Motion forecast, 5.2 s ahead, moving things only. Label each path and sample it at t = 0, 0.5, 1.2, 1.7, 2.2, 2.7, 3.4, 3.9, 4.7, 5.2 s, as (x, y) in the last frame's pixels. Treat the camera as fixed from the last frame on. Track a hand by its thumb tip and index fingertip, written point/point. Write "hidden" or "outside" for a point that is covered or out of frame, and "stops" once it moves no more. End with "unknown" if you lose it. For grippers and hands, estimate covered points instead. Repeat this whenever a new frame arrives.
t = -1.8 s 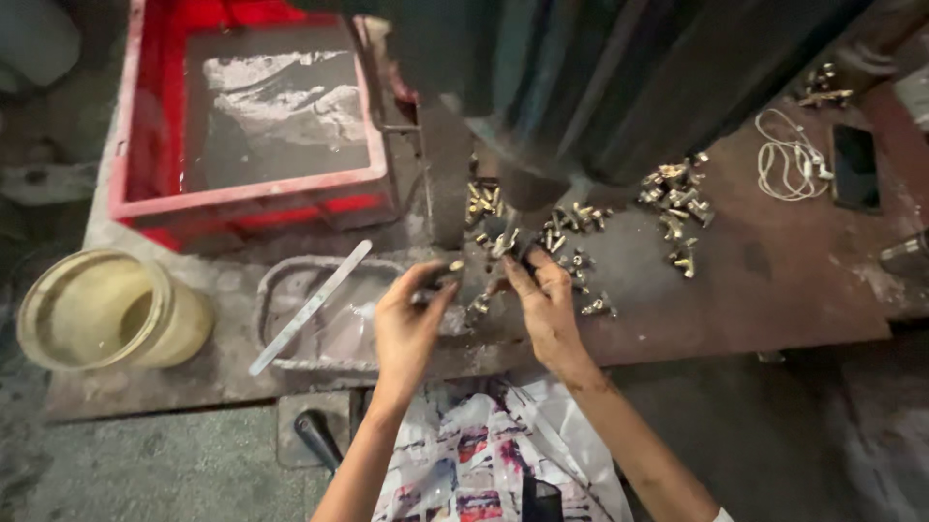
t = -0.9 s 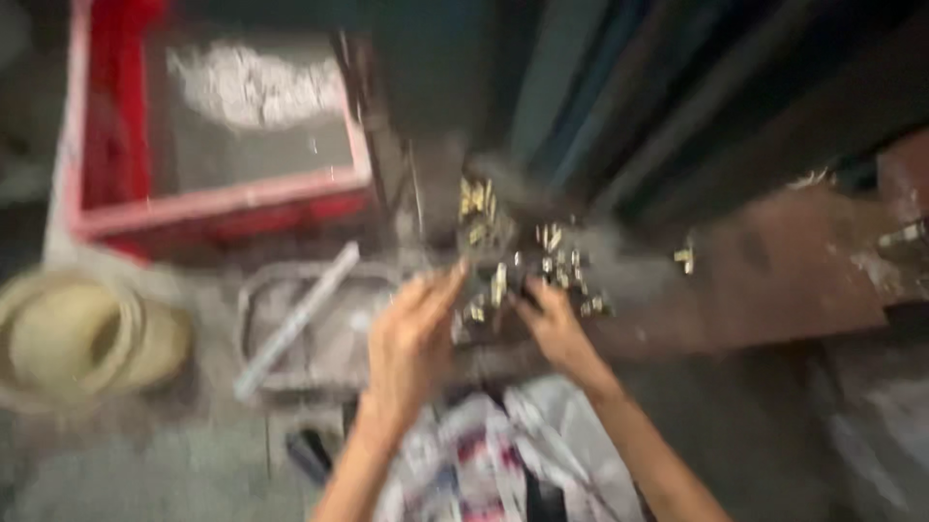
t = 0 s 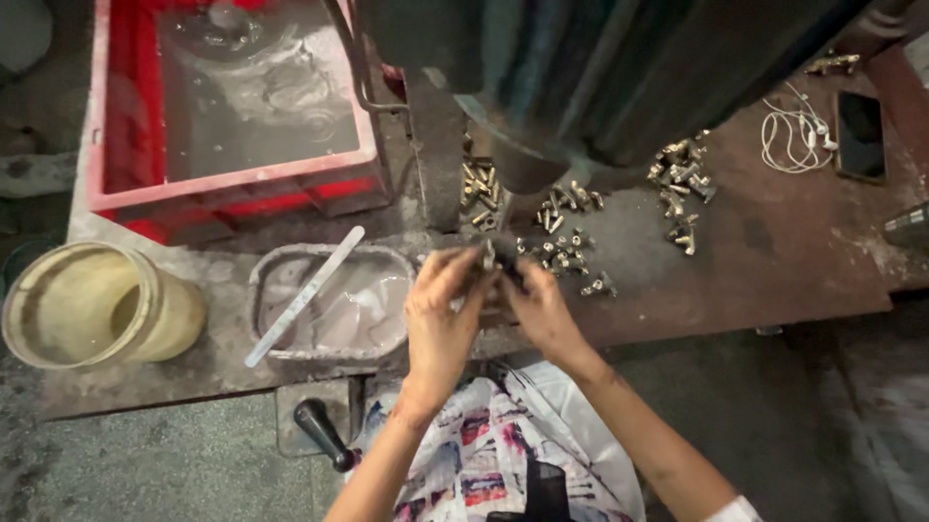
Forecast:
black rubber holder block: (507, 260) (489, 214) (505, 203) (503, 199) (521, 227) (510, 218) (511, 223) (510, 224) (594, 235) (541, 231)
brass valve body: (489, 258) (488, 222) (505, 216) (498, 212) (506, 225) (498, 231) (497, 232) (500, 231) (502, 236) (503, 239)
brass valve body: hidden hidden (529, 310) (470, 247) (466, 296) stops
small brass plug: hidden hidden hidden (552, 278) (453, 291) (345, 306) (437, 317) (437, 316) (435, 315) hidden
left hand: (486, 280)/(482, 245) (487, 300)/(493, 276) (515, 324)/(510, 299) (467, 297)/(477, 267) (476, 359)/(482, 342) (385, 341)/(391, 330) (444, 334)/(442, 320) (457, 284)/(454, 256) (444, 324)/(431, 298) (496, 275)/(518, 240)
right hand: (503, 277)/(495, 261) (510, 238)/(496, 227) (521, 231)/(492, 220) (514, 229)/(491, 219) (508, 245)/(496, 235) (506, 244)/(497, 231) (506, 242)/(495, 230) (507, 242)/(493, 237) (562, 241)/(567, 229) (518, 237)/(501, 234)

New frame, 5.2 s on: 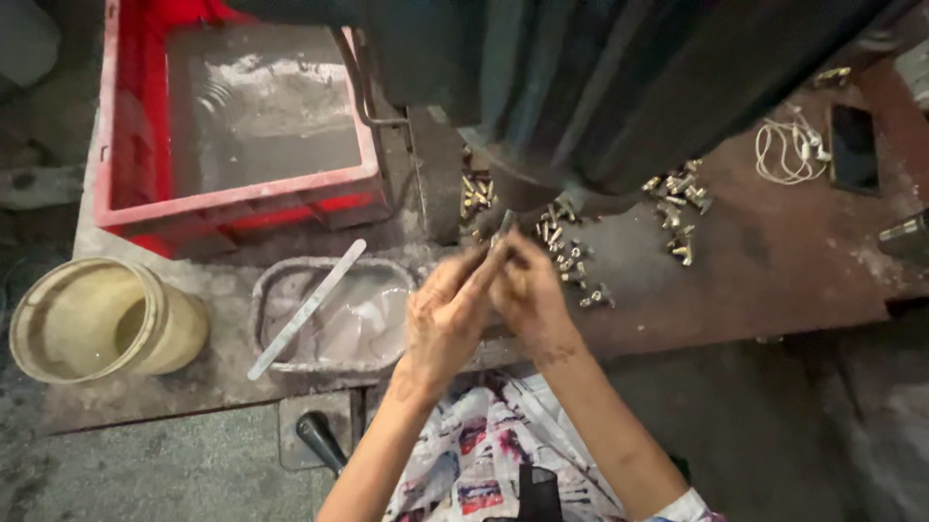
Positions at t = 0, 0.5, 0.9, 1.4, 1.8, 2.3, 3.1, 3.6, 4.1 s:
black rubber holder block: (537, 236) (489, 233) (494, 226) (502, 225) (511, 292) (523, 304) (484, 300) (497, 289) (522, 238)
brass valve body: (498, 244) (462, 255) (465, 232) hidden hidden hidden hidden hidden hidden
brass valve body: (462, 301) (462, 301) (462, 301) (462, 301) (462, 301) (462, 301) (474, 296) (481, 293) (501, 232)
small brass plug: hidden hidden (514, 254) (526, 263) (470, 332) (468, 349) hidden hidden hidden
left hand: (489, 279)/(511, 244) (452, 262)/(416, 227) (440, 267)/(439, 237) (472, 279)/(474, 251) (466, 342)/(475, 313) (453, 353)/(477, 324) (414, 349)/(410, 338) (484, 307)/(473, 265) (467, 278)/(452, 255)
right hand: (514, 242)/(498, 238) (512, 220)/(489, 209) (528, 224)/(505, 214) (536, 218)/(488, 203) (539, 297)/(506, 282) (529, 315)/(512, 300) (496, 322)/(493, 310) (497, 319)/(500, 286) (498, 260)/(491, 258)

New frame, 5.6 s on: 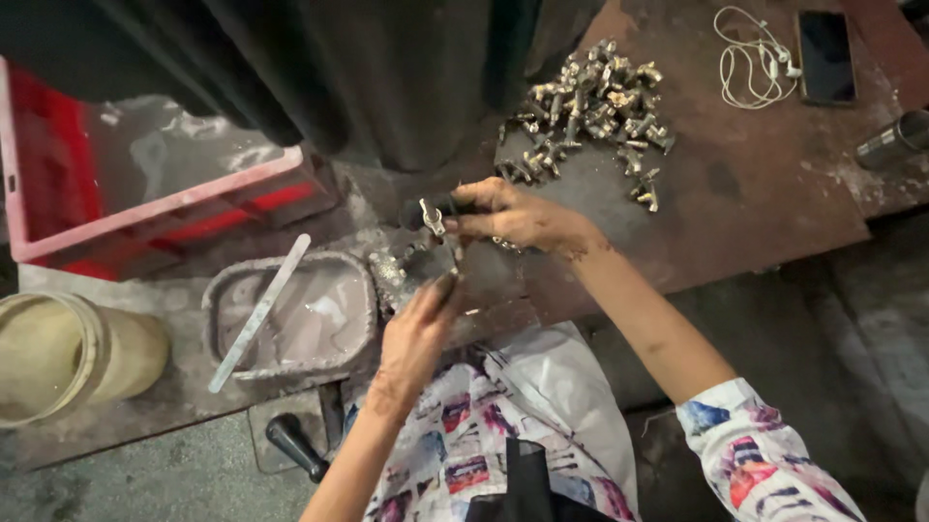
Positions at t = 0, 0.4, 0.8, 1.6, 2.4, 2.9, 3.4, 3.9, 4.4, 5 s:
black rubber holder block: (434, 212) (424, 207) (429, 207) (419, 217) (439, 213) (441, 214) (440, 216) (451, 243) (482, 336) (458, 233)
brass valve body: (431, 218) (423, 215) (415, 214) (403, 232) (423, 219) (427, 220) (429, 223) (438, 246) hidden hidden
brass valve body: hidden (403, 260) (409, 283) (409, 283) (409, 283) (409, 283) (409, 283) (409, 283) (409, 283) (427, 234)
small brass plug: hidden (488, 254) hidden hidden (379, 305) (369, 306) (358, 308) hidden hidden hidden
left hand: (448, 312)/(466, 279) (407, 285)/(405, 276) (487, 300)/(492, 275) (334, 340)/(339, 326) (415, 322)/(404, 304) (402, 286)/(387, 248) (393, 316)/(381, 287) (369, 252)/(369, 214) (421, 395)/(428, 378) (423, 267)/(409, 227)
right hand: (444, 233)/(426, 230) (439, 227)/(418, 219) (430, 227)/(418, 212) (426, 237)/(410, 223) (437, 236)/(425, 230) (440, 238)/(426, 230) (439, 240)/(427, 228) (454, 249)/(438, 232) (478, 342)/(471, 314) (448, 256)/(437, 242)

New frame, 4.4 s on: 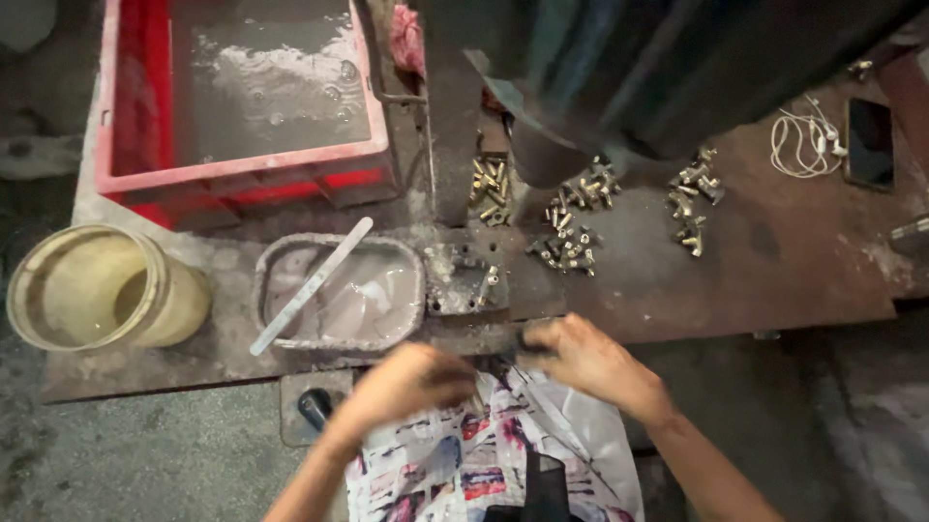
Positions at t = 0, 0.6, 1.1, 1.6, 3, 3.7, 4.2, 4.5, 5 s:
black rubber holder block: (528, 345) (529, 242) (513, 240) (529, 233) (519, 218) stops
brass valve body: (488, 283) (513, 236) (494, 225) (507, 237) (506, 228) stops
brass valve body: hidden hidden hidden (549, 314) (472, 290) stops
left hand: (471, 387)/(477, 373) (506, 265)/(503, 225) (542, 302)/(559, 270) (534, 337)/(541, 309) (378, 343)/(390, 316) (437, 333)/(435, 321) (449, 318)/(441, 306) (460, 286)/(468, 270) (447, 324)/(434, 291)
right hand: (524, 350)/(520, 323) (516, 262)/(506, 247) (514, 244)/(528, 238) (518, 244)/(505, 238) stops

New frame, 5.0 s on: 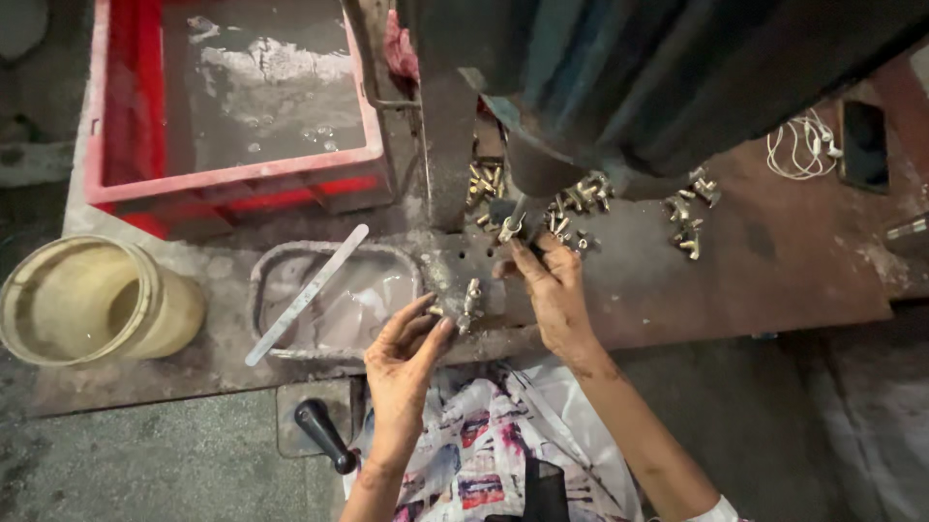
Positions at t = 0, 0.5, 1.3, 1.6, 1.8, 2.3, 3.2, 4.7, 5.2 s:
black rubber holder block: (520, 223) (522, 275) (493, 287) (524, 242) (522, 233) (519, 241) (515, 195) (520, 220) (515, 229)
brass valve body: (509, 228) (506, 272) hidden hidden hidden hidden hidden hidden hidden
brass valve body: (472, 297) (473, 298) (474, 299) (508, 237) (513, 221) (512, 216) (511, 206) (502, 227) (505, 236)
brass valve body: hidden hidden hidden hidden hidden hidden (456, 253) (475, 288) (475, 288)
small brass plug: hidden hidden hidden hidden hidden hidden (559, 284) (435, 315) (452, 292)
left hand: (447, 327)/(432, 294) (471, 279)/(495, 233) (462, 315)/(459, 281) (500, 259)/(502, 226) (485, 252)/(486, 221) (544, 288)/(539, 269) (462, 304)/(471, 264) (434, 336)/(431, 320) (455, 323)/(438, 308)
right hand: (516, 245)/(503, 235) (515, 277)/(506, 257) (504, 311)/(497, 275) (515, 255)/(505, 238) (510, 250)/(503, 241) (496, 253)/(505, 239) (515, 221)/(497, 207) (510, 240)/(497, 232) (510, 242)/(497, 234)

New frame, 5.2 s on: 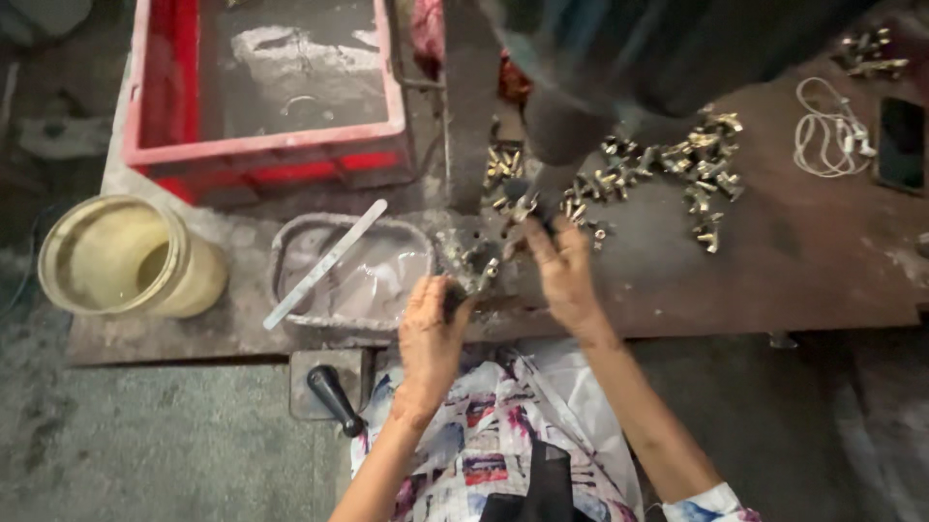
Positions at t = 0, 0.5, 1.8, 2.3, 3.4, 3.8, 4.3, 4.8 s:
black rubber holder block: (531, 207) (535, 204) (531, 345) (524, 257) (522, 214) (514, 197) (516, 187) (529, 208)
brass valve body: (489, 270) (489, 270) (489, 270) (503, 253) (490, 219) (487, 211) (498, 195) (510, 209)
brass valve body: hidden hidden hidden hidden hidden (549, 312) (488, 243) (491, 269)
small brass plug: (465, 263) (483, 242) hidden hidden hidden hidden hidden hidden
left hand: (466, 300)/(450, 284) (472, 269)/(472, 243) (474, 360)/(482, 346) (496, 277)/(497, 242) (544, 280)/(550, 252) (518, 314)/(519, 297) (472, 286)/(481, 262) (534, 336)/(541, 316)
right hand: (526, 220)/(513, 212) (527, 221)/(515, 210) (517, 352)/(520, 325) (513, 269)/(513, 248) (509, 231)/(502, 216) (517, 223)/(498, 218) (524, 213)/(503, 197) (514, 218)/(510, 208)

